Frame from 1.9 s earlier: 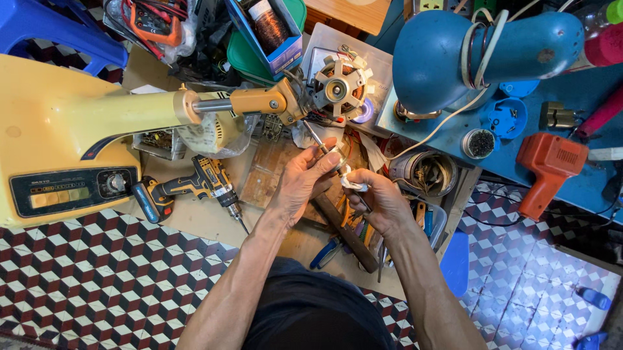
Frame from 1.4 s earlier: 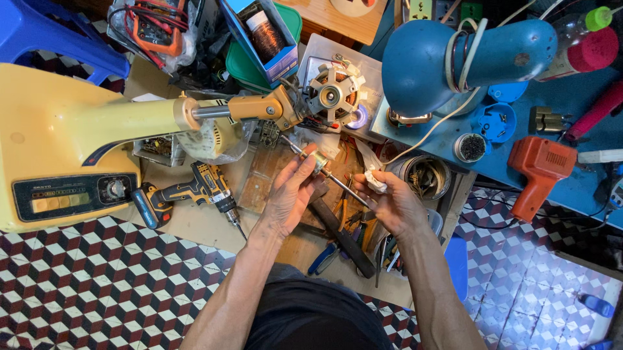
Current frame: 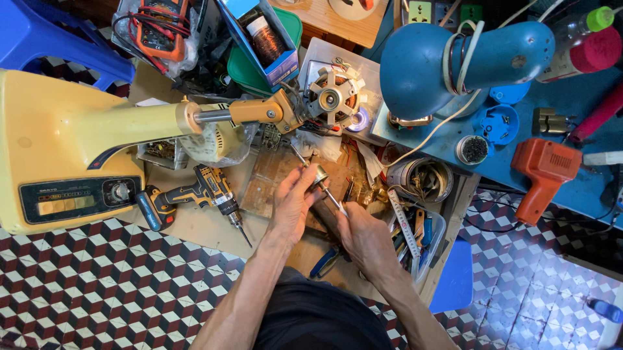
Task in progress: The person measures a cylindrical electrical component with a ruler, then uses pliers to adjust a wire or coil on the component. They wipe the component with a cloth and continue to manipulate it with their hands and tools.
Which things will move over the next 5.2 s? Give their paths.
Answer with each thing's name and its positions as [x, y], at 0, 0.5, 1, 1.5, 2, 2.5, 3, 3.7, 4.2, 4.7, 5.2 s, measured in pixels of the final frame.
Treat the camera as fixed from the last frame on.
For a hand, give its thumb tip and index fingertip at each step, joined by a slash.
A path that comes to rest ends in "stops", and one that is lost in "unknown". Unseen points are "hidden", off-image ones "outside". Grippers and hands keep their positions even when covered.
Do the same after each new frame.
metal motor rotor with shaft: [317, 176] [313, 173] [320, 177] [324, 175] [328, 172] [327, 169] stops
small white wiping cloth: [344, 212] [354, 215] [353, 192] [363, 188] [362, 187] [363, 185] [364, 186] [365, 185] [366, 186] [387, 175] hidden
left hand: [310, 170]/[314, 167] [308, 169]/[311, 165] [315, 164]/[323, 167] [321, 165]/[321, 168] [325, 167]/[326, 165] [324, 163]/[326, 162] [321, 164]/[322, 159] [319, 168]/[324, 151] [320, 172]/[323, 155] [319, 167]/[317, 160] [316, 159]/[322, 161]
right hand: [336, 214]/[345, 219] [343, 213]/[347, 222] [343, 195]/[350, 189] [349, 190]/[353, 185] [345, 188]/[358, 190] [346, 185]/[357, 186] [351, 186]/[358, 183] [351, 185]/[359, 183] [347, 184]/[361, 184] [397, 160]/[384, 173] [363, 167]/[368, 155]

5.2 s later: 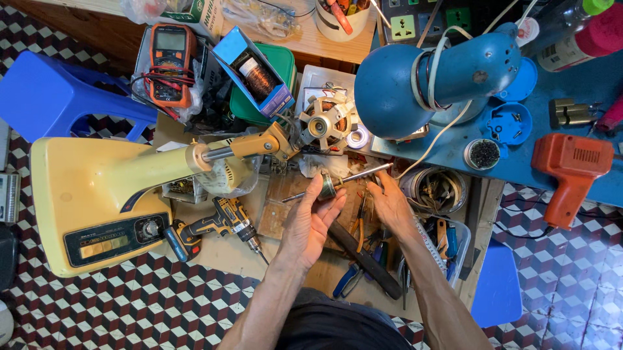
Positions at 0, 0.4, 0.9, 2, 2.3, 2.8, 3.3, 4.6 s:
metal motor rotor with shaft: [325, 187] [333, 190] [352, 192] [366, 182] [368, 183] [369, 185] [380, 184] [366, 158]
left hand: [316, 181]/[324, 182] [318, 183]/[330, 185] [338, 214]/[366, 225] [352, 167]/[358, 166] [356, 164]/[361, 164] [348, 159]/[353, 156] [350, 167]/[347, 167] [337, 158]/[333, 134]
right hand: [372, 181]/[376, 168] [357, 192]/[353, 176] [347, 196]/[349, 184] [367, 184]/[356, 180] [379, 182]/[358, 186] [379, 173]/[350, 189] [387, 171]/[363, 193] [359, 181]/[358, 145]

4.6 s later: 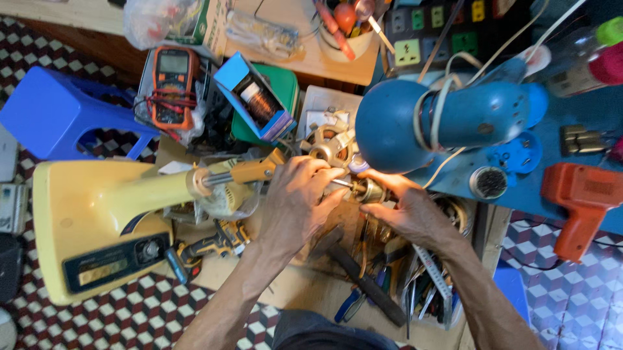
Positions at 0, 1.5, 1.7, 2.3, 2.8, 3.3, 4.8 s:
metal motor rotor with shaft: [369, 191] [405, 227] [397, 227] [397, 232] [399, 233] [399, 238] [380, 266]
left hand: [339, 193]/[334, 169] [380, 221]/[374, 208] [368, 229]/[370, 207] [367, 232]/[367, 220] [370, 236]/[365, 225] [369, 236]/[368, 223] [353, 237]/[356, 236]
right hand: [362, 212]/[361, 174] [396, 243]/[407, 205] [387, 242]/[397, 205] [387, 247]/[397, 207] [391, 248]/[399, 210] [387, 254]/[396, 216] [393, 255]/[372, 268]

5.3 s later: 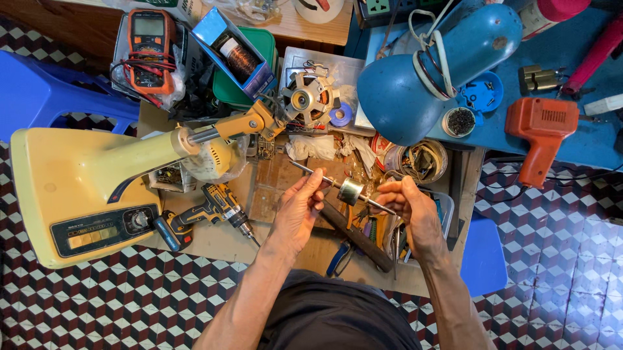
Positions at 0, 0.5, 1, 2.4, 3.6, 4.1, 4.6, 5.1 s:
metal motor rotor with shaft: [349, 192] [348, 191] [348, 191] [346, 189] [348, 194] [301, 206] [206, 251] [25, 339]
left hand: [316, 174]/[323, 174] [313, 177]/[321, 173] [313, 176]/[320, 172] [309, 177]/[317, 177] [312, 176]/[319, 178] [264, 199]/[271, 201] [164, 266]/[178, 262] outside
right hand: [409, 179]/[378, 190] [387, 206]/[376, 214] [388, 204]/[375, 215] [387, 204]/[374, 215] [388, 199]/[388, 228] [346, 201]/[342, 227] [258, 222]/[249, 250] [57, 311]/[71, 318]

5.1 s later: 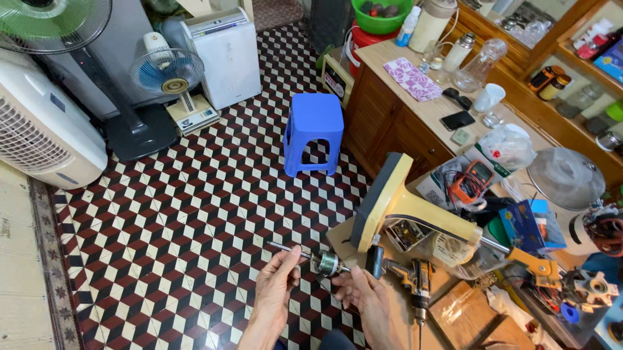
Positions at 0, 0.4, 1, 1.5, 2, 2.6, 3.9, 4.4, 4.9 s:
metal motor rotor with shaft: [327, 263] [309, 206] [313, 124] [331, 67] [337, 81] [342, 102] [300, 99] [302, 93] [305, 104]
wooden cabinet door: [370, 112] [370, 112] [370, 112] [370, 112] [370, 112] [364, 112] [340, 106] [341, 98] [342, 99]
left hand: [296, 251]/[299, 257] [277, 217]/[284, 220] [304, 134]/[306, 145] [323, 70]/[326, 84] [330, 79]/[333, 89] [341, 101]/[346, 112] [308, 104]/[314, 108] [308, 96]/[313, 102] [309, 108]/[311, 117]
right hand: [358, 269]/[344, 278] [340, 185]/[326, 195] [331, 96]/[322, 110] [361, 96]/[368, 105] [374, 84]/[380, 95] [346, 99]/[363, 99] [386, 108]/[387, 108] [382, 94]/[380, 93] [357, 126]/[355, 133]

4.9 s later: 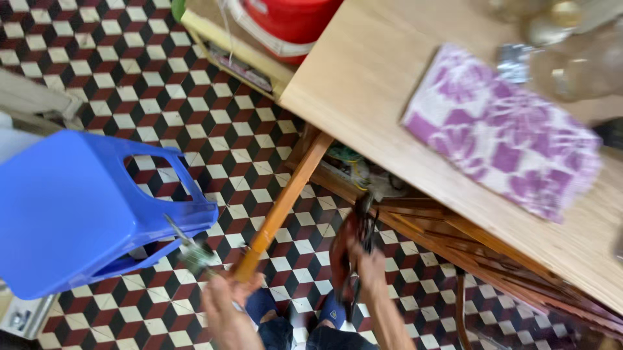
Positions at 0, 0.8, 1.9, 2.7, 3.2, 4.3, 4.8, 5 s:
metal motor rotor with shaft: [196, 257] hidden hidden hidden outside outside stops
red corded electric drill: [354, 248] outside outside outside outside outside outside outside
wooden cabinet door: [284, 206] outside hidden hidden hidden hidden hidden hidden
left hand: [214, 277]/[231, 271] outside outside outside outside outside outside outside
right hand: [347, 229]/[349, 246] outside unknown

